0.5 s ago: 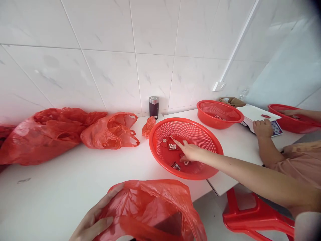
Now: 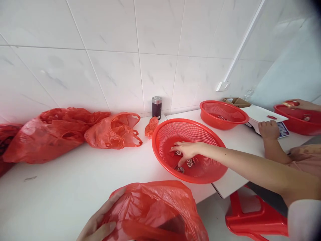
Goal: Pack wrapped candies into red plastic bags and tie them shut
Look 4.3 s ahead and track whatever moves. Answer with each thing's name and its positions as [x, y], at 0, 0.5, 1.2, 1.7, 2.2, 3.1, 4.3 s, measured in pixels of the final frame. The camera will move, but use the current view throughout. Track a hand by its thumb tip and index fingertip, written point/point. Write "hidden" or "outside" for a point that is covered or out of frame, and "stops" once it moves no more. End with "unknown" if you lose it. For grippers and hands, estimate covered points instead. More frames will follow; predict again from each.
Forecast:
small red plastic bag: [155, 215] [156, 215] [146, 214] [134, 216] [101, 232] hidden outside
handful of red wrapped candies: [182, 161] [178, 161] [174, 144] [154, 168] hidden hidden hidden
right hand: [181, 167]/[170, 151] [180, 173]/[171, 152] [173, 143]/[172, 138] unknown

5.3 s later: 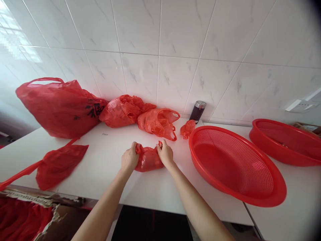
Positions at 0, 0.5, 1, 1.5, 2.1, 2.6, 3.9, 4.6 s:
small red plastic bag: [149, 159] [149, 151] [150, 149] [154, 153] [83, 156] [78, 153] stops
small red plastic bag: [188, 129] [188, 129] [188, 129] [188, 129] [188, 129] [188, 129] [187, 130] [161, 149]
left hand: [135, 151]/[138, 149] [139, 144]/[139, 145] [130, 145]/[133, 151] [149, 145]/[149, 140] [91, 148]/[86, 146] [134, 149]/[132, 147] [169, 166]/[170, 165] [143, 154]/[145, 150]
right hand: [159, 145]/[159, 146] [163, 144]/[163, 143] [169, 142]/[168, 141] [169, 140]/[169, 140] [169, 141]/[172, 138] unknown

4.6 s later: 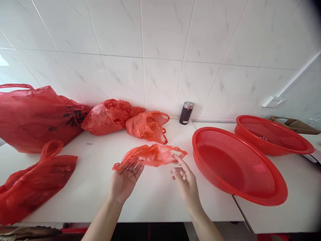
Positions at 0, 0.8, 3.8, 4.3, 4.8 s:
small red plastic bag: [149, 156] [148, 175] hidden hidden hidden
handful of red and yellow wrapped candies: hidden hidden [212, 160] [207, 150] [208, 152]
left hand: [131, 163]/[133, 159] [110, 179]/[108, 174] unknown
right hand: [177, 165]/[178, 154] [166, 177]/[162, 167] [208, 153]/[206, 141] [206, 159]/[205, 143] [208, 165]/[203, 149]

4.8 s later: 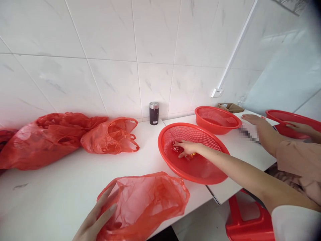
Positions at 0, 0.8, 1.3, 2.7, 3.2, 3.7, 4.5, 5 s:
small red plastic bag: hidden [148, 204] [148, 205] hidden [141, 202] [120, 224] [100, 186] [96, 238]
handful of red and yellow wrapped candies: [178, 147] [186, 141] [181, 148] [144, 194] [144, 194] hidden hidden hidden
handful of red and gold wrapped candies: [191, 155] [191, 155] [191, 155] [172, 153] [172, 142] [129, 202] hidden hidden
right hand: [180, 160]/[174, 146] [185, 140]/[184, 140] [183, 154]/[178, 148] [175, 159]/[170, 148] [167, 146]/[168, 139] [140, 200]/[128, 191] [147, 157]/[158, 162] unknown

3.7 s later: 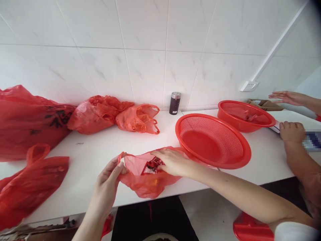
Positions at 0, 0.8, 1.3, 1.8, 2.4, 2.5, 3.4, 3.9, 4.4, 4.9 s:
small red plastic bag: [149, 174] [137, 147] [137, 173] [132, 167] [130, 150] [128, 153] [129, 152] [136, 164] [141, 153] [143, 159]
right hand: [162, 166]/[153, 157] [173, 132]/[180, 138] unknown

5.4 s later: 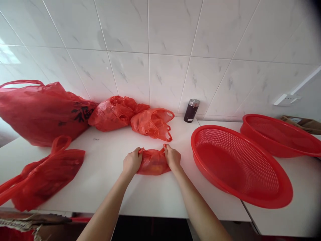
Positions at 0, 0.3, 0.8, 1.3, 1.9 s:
small red plastic bag: [153, 162] [154, 160] [151, 161] [158, 161] [100, 163]
left hand: [142, 149]/[142, 155] [144, 146]/[143, 150] [131, 163]/[129, 174] [154, 155]/[157, 149] [109, 149]/[103, 149]
right hand: [166, 147]/[164, 147] [166, 147]/[164, 147] [172, 142]/[170, 143] stops

